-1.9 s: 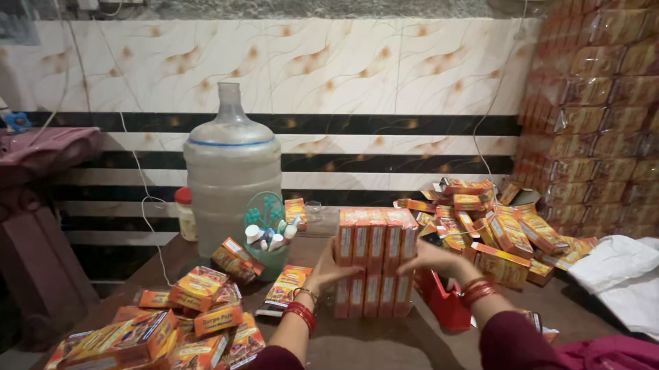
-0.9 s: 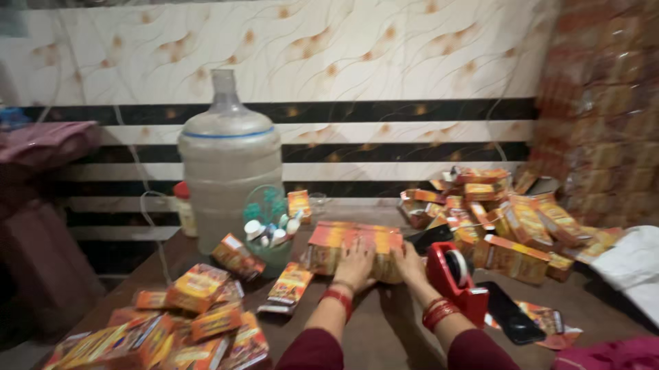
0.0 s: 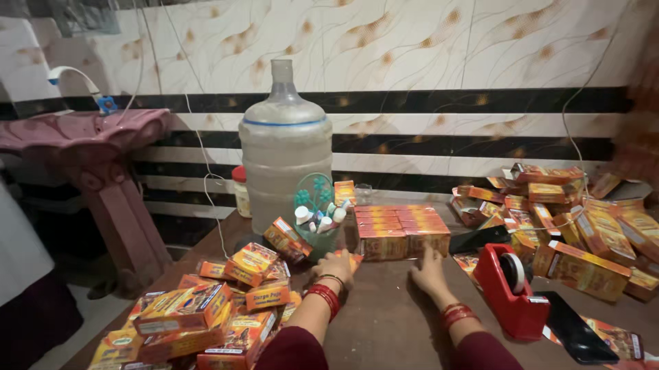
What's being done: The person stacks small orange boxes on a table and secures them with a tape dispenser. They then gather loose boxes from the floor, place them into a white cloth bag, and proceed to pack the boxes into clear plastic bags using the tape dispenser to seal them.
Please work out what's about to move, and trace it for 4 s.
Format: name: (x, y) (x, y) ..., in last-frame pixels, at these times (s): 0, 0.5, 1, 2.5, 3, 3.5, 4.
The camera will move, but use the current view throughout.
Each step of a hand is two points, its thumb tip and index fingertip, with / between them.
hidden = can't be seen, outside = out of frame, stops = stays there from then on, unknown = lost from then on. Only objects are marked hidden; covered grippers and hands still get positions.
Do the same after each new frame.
small orange box: (346, 264) (352, 290) stops
left hand: (350, 283)/(344, 255) (323, 277)/(322, 253) (357, 276)/(357, 254) (367, 277)/(352, 249) (291, 256)/(287, 234) (306, 255)/(297, 230) (322, 276)/(305, 256)
right hand: (410, 265)/(425, 238) (340, 267)/(346, 256) (362, 270)/(364, 259) (365, 278)/(368, 270) (290, 276)/(297, 264) (317, 279)/(324, 260) (318, 305)/(321, 265)

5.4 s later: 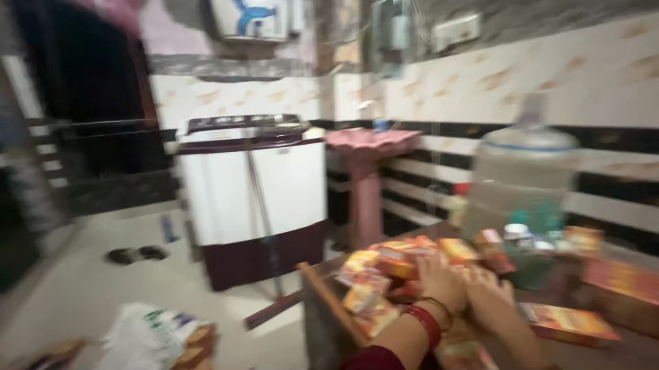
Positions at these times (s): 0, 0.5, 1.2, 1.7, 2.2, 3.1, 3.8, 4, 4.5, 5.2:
left hand: (462, 282)/(455, 269) (349, 265)/(335, 238) outside outside outside (89, 334)/(52, 316) (237, 312)/(227, 293) (245, 344)/(233, 326) outside outside/(257, 369)
right hand: (467, 293)/(464, 266) (351, 277)/(347, 241) (99, 366)/(83, 332) outside outside (140, 336)/(125, 308) (253, 317)/(251, 294) (265, 350)/(264, 327) outside outside/(292, 369)

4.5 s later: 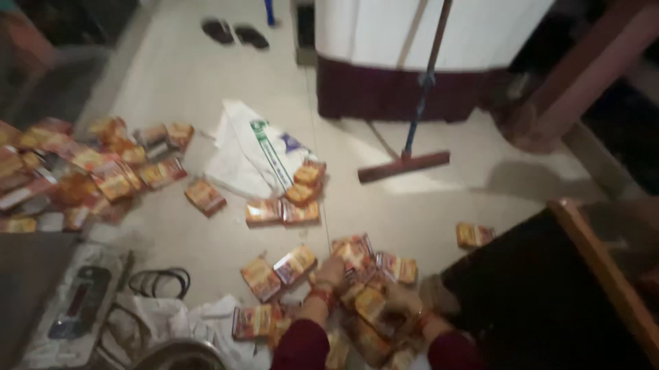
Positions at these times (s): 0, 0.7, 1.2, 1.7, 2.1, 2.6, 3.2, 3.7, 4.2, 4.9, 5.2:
handful of orange boxes: (362, 288) (371, 281) (372, 282) (381, 276) (454, 204) outside outside hidden hidden hidden hidden
handful of orange boxes: hidden hidden hidden hidden hidden hidden hidden hidden hidden (395, 302) (405, 254)
left hand: (357, 279)/(349, 267) (363, 275)/(355, 259) (364, 279)/(354, 265) (371, 265)/(366, 253) (452, 217)/(442, 187) outside outside outside (382, 313)/(397, 281) (388, 294)/(379, 274) (393, 243)/(381, 239)
right hand: (373, 313)/(367, 280) (387, 301)/(398, 273) (387, 307)/(395, 276) (392, 296)/(392, 267) (456, 248)/(474, 220) outside outside outside (421, 291)/(410, 275) (417, 303)/(418, 294) (429, 244)/(419, 245)

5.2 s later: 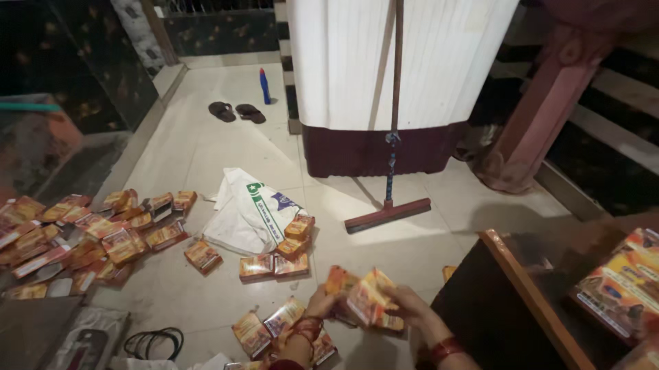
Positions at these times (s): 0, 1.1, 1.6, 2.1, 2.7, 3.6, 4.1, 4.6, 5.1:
handful of orange boxes: (362, 298) (544, 191) outside outside hidden hidden hidden hidden hidden
handful of orange boxes: (288, 327) (288, 327) (288, 327) (288, 327) (288, 327) (295, 334) (300, 365) (306, 368) (274, 302)
left hand: (349, 288)/(341, 285) (515, 188)/(527, 175) outside (648, 223)/outside (315, 296)/(303, 295) (294, 319)/(284, 309) (296, 353)/(289, 355) (290, 346)/(283, 349) (270, 288)/(259, 289)
right hand: (380, 286)/(375, 288) (588, 218)/(584, 191) outside outside (340, 296)/(344, 289) (316, 328)/(328, 333) (312, 361)/(331, 364) (324, 368)/(320, 366) (284, 308)/(286, 306)

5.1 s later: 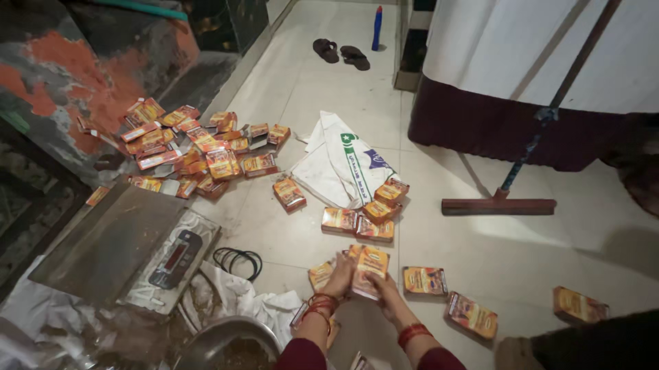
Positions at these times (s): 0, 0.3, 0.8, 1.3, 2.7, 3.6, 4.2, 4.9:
handful of orange boxes: (366, 270) (351, 274) (371, 288) (410, 286) hidden hidden hidden hidden
left hand: (356, 249)/(341, 245) (331, 266)/(329, 268) (351, 282)/(344, 272) (381, 281)/(374, 258) unknown
right hand: (366, 274)/(367, 271) (360, 271)/(373, 264) (377, 291)/(374, 286) (418, 300)/(412, 302) unknown

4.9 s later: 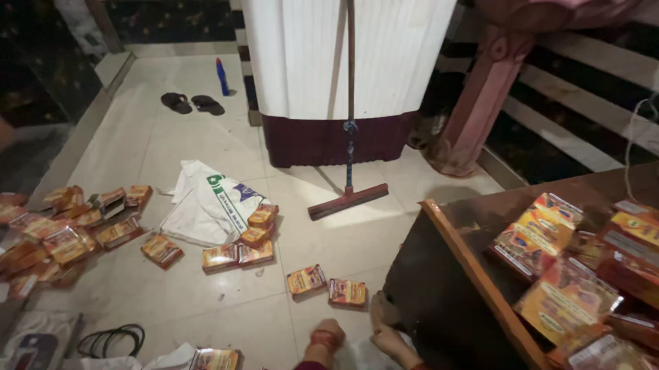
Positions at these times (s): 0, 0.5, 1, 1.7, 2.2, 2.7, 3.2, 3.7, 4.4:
white cloth bag: (355, 358) (327, 321) (315, 320) (472, 218) outside outside hidden hidden hidden
left hand: (344, 298)/(337, 295) (288, 263)/(261, 261) (318, 330)/(294, 330) (394, 186)/(392, 182) outside outside outside outside unknown
right hand: (356, 331)/(358, 327) (364, 353)/(395, 332) (331, 345)/(332, 339) (473, 223)/(472, 203) outside outside unknown

